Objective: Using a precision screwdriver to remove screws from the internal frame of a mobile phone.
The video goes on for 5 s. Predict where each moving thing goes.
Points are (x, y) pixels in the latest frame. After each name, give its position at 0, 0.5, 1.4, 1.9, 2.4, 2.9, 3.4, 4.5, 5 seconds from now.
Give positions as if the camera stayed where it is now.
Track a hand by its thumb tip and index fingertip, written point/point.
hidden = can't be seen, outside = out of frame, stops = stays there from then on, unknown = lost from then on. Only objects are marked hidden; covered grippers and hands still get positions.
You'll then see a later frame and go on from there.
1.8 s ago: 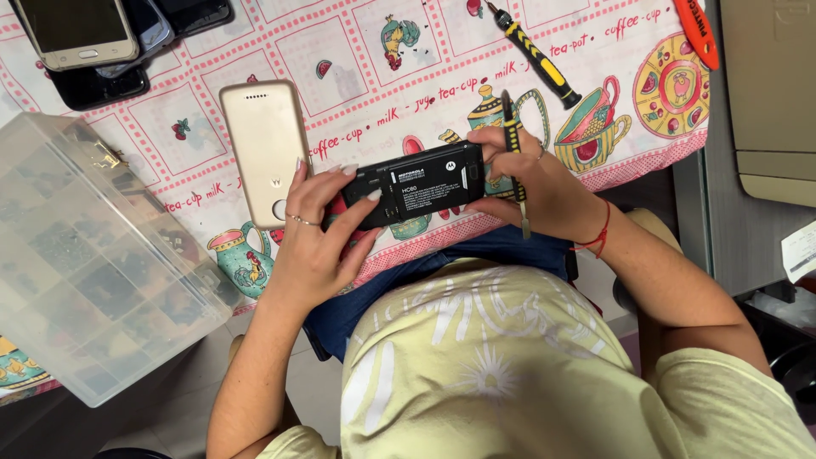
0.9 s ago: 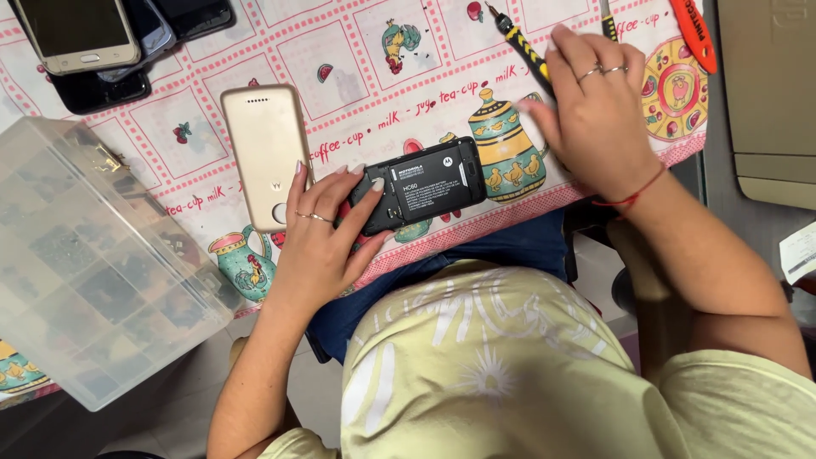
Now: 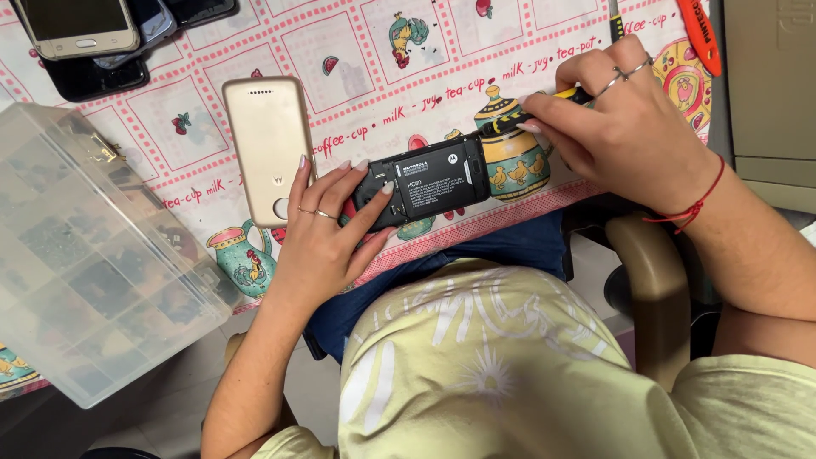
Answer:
yellow and black precision screwdriver: (538, 108) (539, 109) (499, 122) (502, 115) (501, 119) (503, 124) (505, 128) (503, 130) hidden
right hand: (531, 114)/(530, 103) (530, 116)/(530, 106) (496, 118)/(516, 131) (488, 139)/(498, 73) (532, 94)/(516, 79) (498, 143)/(527, 65) (496, 150)/(537, 95) (500, 126)/(554, 126) (560, 105)/(531, 121)

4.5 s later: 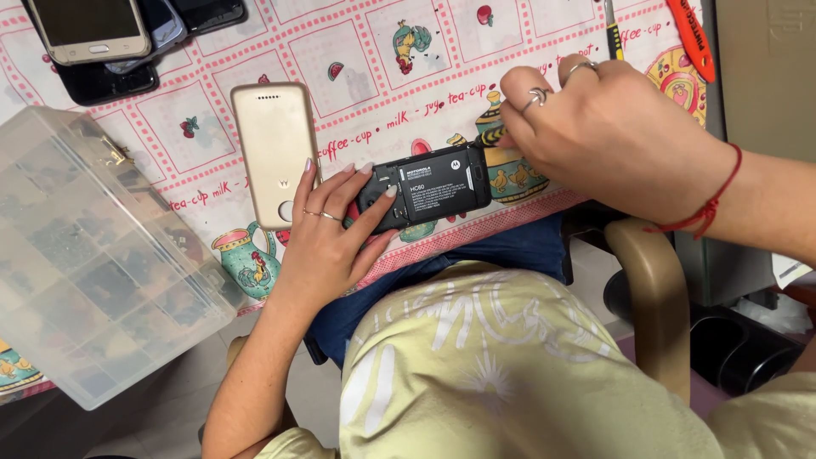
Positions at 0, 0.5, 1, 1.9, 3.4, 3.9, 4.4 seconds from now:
yellow and black precision screwdriver: (506, 131) hidden hidden (516, 120) (531, 125) stops
right hand: (503, 128)/(556, 128) (561, 107)/(533, 123) (564, 109)/(544, 122) (543, 111)/(509, 116) (570, 107)/(548, 105) (568, 106)/(547, 106) (569, 107)/(549, 112)

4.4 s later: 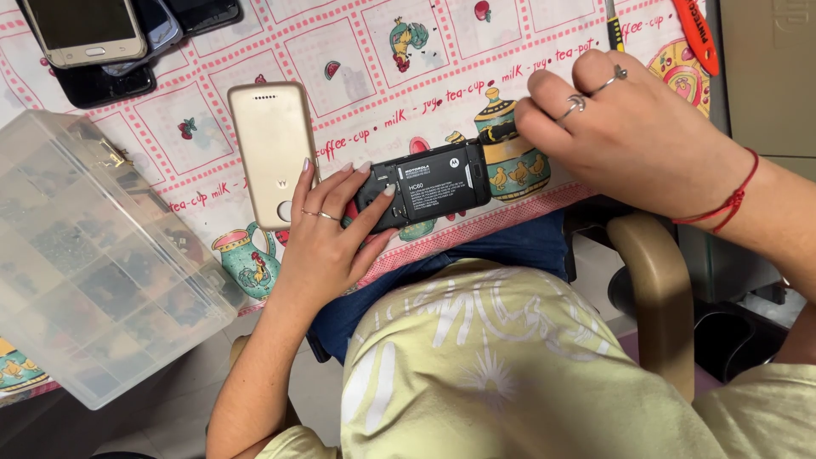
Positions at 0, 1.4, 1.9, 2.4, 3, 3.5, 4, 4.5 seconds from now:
yellow and black precision screwdriver: (523, 126) (515, 128) (517, 128) (530, 125) (537, 127) (509, 41) (512, 43) (516, 45)
right hand: (567, 105)/(546, 111) (493, 151)/(545, 97) (555, 108)/(554, 118) (560, 106)/(529, 120) (556, 108)/(529, 120) (512, 47)/(542, 44) (531, 94)/(463, 31) (511, 56)/(515, 9)

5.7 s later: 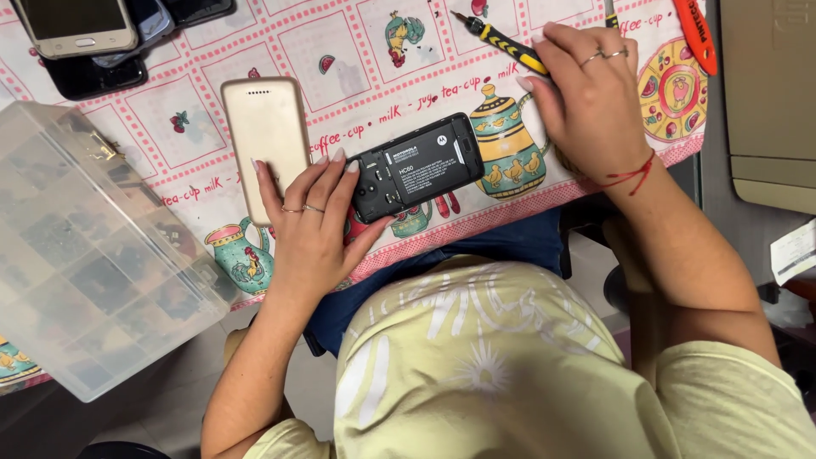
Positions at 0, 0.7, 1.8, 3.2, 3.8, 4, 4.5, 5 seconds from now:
yellow and black metal pry tool: (613, 24) (619, 46) (557, 153) (559, 140) (548, 138) (549, 138) (520, 162) (521, 168)
right hand: (525, 75)/(539, 46) (617, 55)/(638, 61) (527, 148)/(511, 155) (537, 139)/(519, 148) (531, 127)/(525, 144) (530, 126)/(537, 146) (540, 161)/(538, 164) (523, 181)/(514, 159)

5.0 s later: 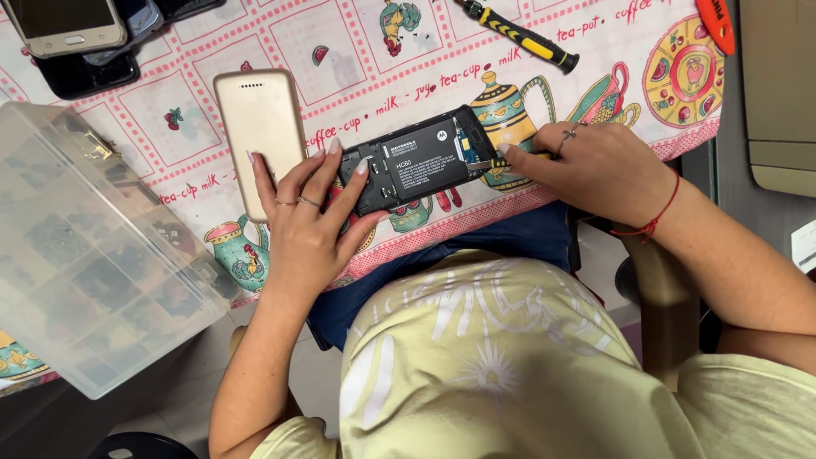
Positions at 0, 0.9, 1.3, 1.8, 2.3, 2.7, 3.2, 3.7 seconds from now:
black Motorola battery: (426, 159) (427, 160) (428, 160) (428, 161) (429, 158) (441, 151) (371, 77) outside
yellow and black metal pry tool: (523, 158) (520, 157) (496, 158) (502, 149) (505, 152) (513, 141) (482, 79) (444, 5)
right hand: (527, 172)/(518, 149) (545, 158)/(515, 154) (514, 161)/(528, 152) (510, 144)/(451, 154) (500, 151)/(450, 160) (513, 135)/(462, 149) unknown

